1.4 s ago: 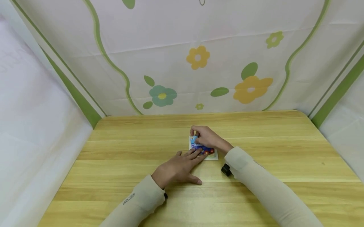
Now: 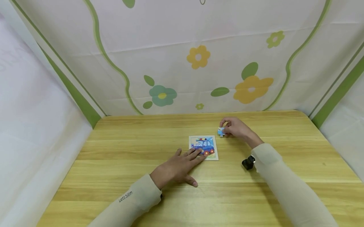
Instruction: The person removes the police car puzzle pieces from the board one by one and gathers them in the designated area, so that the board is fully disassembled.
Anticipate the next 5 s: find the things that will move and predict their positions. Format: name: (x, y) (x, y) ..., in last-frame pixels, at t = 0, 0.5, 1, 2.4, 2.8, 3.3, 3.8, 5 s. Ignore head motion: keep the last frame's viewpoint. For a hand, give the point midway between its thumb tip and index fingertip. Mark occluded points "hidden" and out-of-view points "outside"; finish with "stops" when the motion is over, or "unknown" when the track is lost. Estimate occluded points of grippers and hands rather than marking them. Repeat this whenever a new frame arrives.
right hand: (222, 130) (224, 129) (224, 130) (225, 130) (217, 131) (208, 136) (202, 139) (199, 142)

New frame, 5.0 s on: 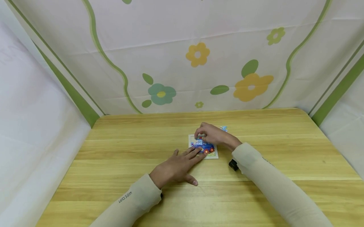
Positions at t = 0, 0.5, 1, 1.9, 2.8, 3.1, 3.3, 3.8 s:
right hand: (199, 141) (199, 140) (199, 141) (199, 140) (199, 139) (200, 139) (200, 138) (206, 132)

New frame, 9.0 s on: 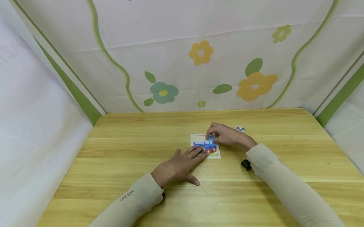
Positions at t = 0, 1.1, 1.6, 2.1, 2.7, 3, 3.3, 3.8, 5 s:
blue corner puzzle piece with dark dot: (212, 138) (211, 138) (211, 137) (211, 137) (215, 132) (220, 130) (228, 126) (245, 124) (252, 129)
right hand: (211, 142) (211, 141) (210, 140) (211, 139) (214, 132) (219, 129) (228, 125) (245, 123) (253, 127)

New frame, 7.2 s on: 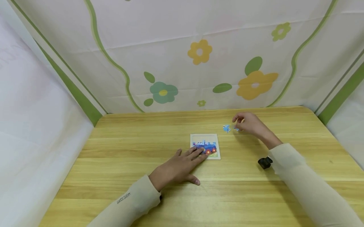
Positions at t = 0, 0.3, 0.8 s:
right hand: (235, 125) (221, 129) (203, 138)

